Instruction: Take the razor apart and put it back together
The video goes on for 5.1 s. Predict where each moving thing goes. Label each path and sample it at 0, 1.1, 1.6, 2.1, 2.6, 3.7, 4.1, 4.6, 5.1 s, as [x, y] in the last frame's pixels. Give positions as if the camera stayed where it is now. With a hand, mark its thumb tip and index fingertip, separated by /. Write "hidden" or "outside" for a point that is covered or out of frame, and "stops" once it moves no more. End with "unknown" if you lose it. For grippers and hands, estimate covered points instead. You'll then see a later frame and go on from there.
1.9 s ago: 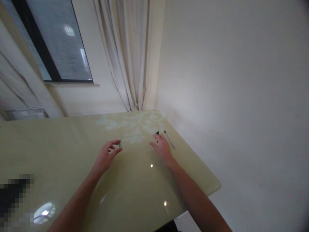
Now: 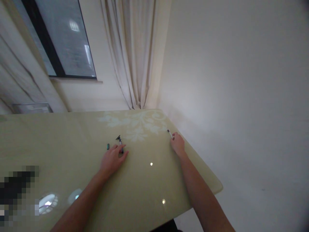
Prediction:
black and silver razor handle: [121, 145] [119, 146] [119, 147] [119, 147] [116, 146] [139, 153] [138, 153] [138, 153] [142, 150]
green and black razor cartridge: [118, 137] [118, 137] [117, 138] [117, 138] [115, 138] [133, 149] [133, 151] [133, 152] [128, 148]
white toothbrush: [172, 136] [130, 142] stops
left hand: [125, 150]/[124, 146] [122, 153]/[124, 150] [107, 145]/[107, 148] [124, 151]/[116, 158] [118, 148]/[115, 156] [133, 155]/[133, 144] [134, 157]/[135, 147] [135, 159]/[135, 149] [131, 153]/[131, 144]
right hand: [172, 139]/[171, 136] [128, 146]/[127, 142] [140, 151]/[139, 148] [138, 152]/[137, 151] [138, 147]/[138, 149] [138, 149]/[138, 162] [137, 152]/[138, 163] [137, 152]/[141, 163] [143, 144]/[143, 157]

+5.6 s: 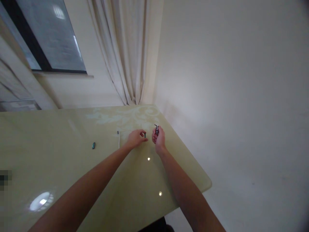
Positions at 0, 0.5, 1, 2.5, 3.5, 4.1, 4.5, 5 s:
black and silver razor handle: [157, 131] [156, 131] [143, 138] [134, 147] [132, 146] [124, 148] [122, 150] [122, 150]
green and black razor cartridge: [94, 146] [94, 146] [94, 146] [126, 150] [126, 152] [117, 148] [120, 150] [120, 150]
left hand: [146, 140]/[146, 134] [148, 138]/[146, 131] [97, 146]/[94, 140] [116, 147]/[123, 147] [124, 156]/[125, 146] [116, 152]/[118, 143] [117, 155]/[120, 145] [118, 155]/[121, 145]
right hand: [159, 123]/[155, 133] [159, 124]/[154, 134] [144, 129]/[141, 139] [122, 155]/[125, 152] [123, 152]/[125, 153] [125, 147]/[119, 156] [123, 150]/[120, 161] [123, 151]/[120, 161]

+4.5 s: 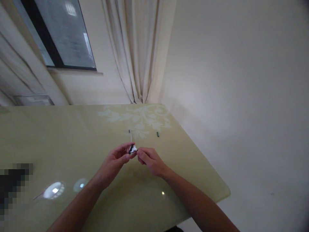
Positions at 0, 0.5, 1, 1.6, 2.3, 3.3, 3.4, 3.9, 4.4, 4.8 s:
black and silver razor handle: [137, 151] [137, 151] [137, 152] [136, 154] [138, 153] [140, 156] [141, 154] [170, 130] [166, 132] [165, 134]
green and black razor cartridge: [131, 149] [131, 149] [132, 151] [131, 153] [132, 152] [134, 155] [132, 154] [166, 125] [163, 129] [163, 129]
left hand: [131, 154]/[132, 144] [132, 154]/[133, 144] [132, 156]/[134, 146] [132, 159]/[133, 147] [132, 160]/[133, 144] [135, 162]/[135, 149] [135, 160]/[134, 148] [135, 155]/[138, 153] [130, 153]/[129, 151] [124, 152]/[122, 157]
right hand: [138, 151]/[133, 161] [138, 151]/[134, 161] [138, 153]/[139, 164] [137, 155]/[139, 165] [138, 154]/[134, 162] [137, 158]/[139, 163] [136, 159]/[136, 157] [168, 129]/[166, 130] [165, 132]/[165, 133] [166, 129]/[167, 131]

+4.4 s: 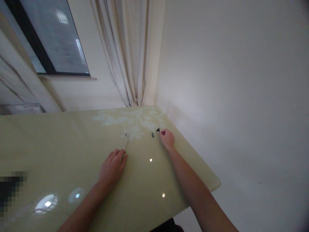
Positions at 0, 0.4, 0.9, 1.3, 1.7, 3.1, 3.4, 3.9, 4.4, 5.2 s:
green and black razor cartridge: [153, 135] [153, 135] [153, 135] [153, 135] [152, 135] [131, 154] [131, 154] [135, 157] [136, 159] [126, 150]
white toothbrush: [125, 144] [124, 145] [155, 137] [167, 135] [167, 136] [140, 145] [140, 144] [140, 145] [138, 147] [135, 148]
left hand: [126, 155]/[125, 154] [120, 154]/[118, 160] [147, 148]/[144, 153] [149, 138]/[147, 132] [150, 137]/[148, 135] [135, 159]/[133, 149] [135, 159]/[132, 151] [136, 160]/[134, 159] [140, 163]/[138, 153] [130, 155]/[128, 146]
right hand: [160, 132]/[161, 134] [161, 129]/[162, 131] [151, 128]/[147, 133] [165, 123]/[164, 131] [163, 124]/[162, 133] [135, 153]/[138, 155] [135, 153]/[138, 155] [137, 155]/[140, 155] [134, 159]/[137, 159] [139, 144]/[138, 153]

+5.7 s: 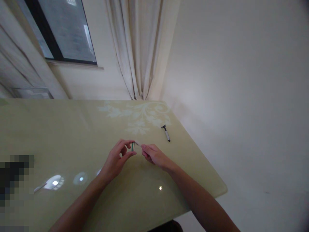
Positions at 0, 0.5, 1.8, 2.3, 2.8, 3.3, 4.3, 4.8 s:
right hand: [140, 145]/[145, 157] [140, 144]/[147, 155] [142, 143]/[148, 154] [140, 145]/[142, 154] [141, 143]/[142, 149] [141, 143]/[142, 148] [141, 143]/[145, 147] [142, 144]/[146, 148]

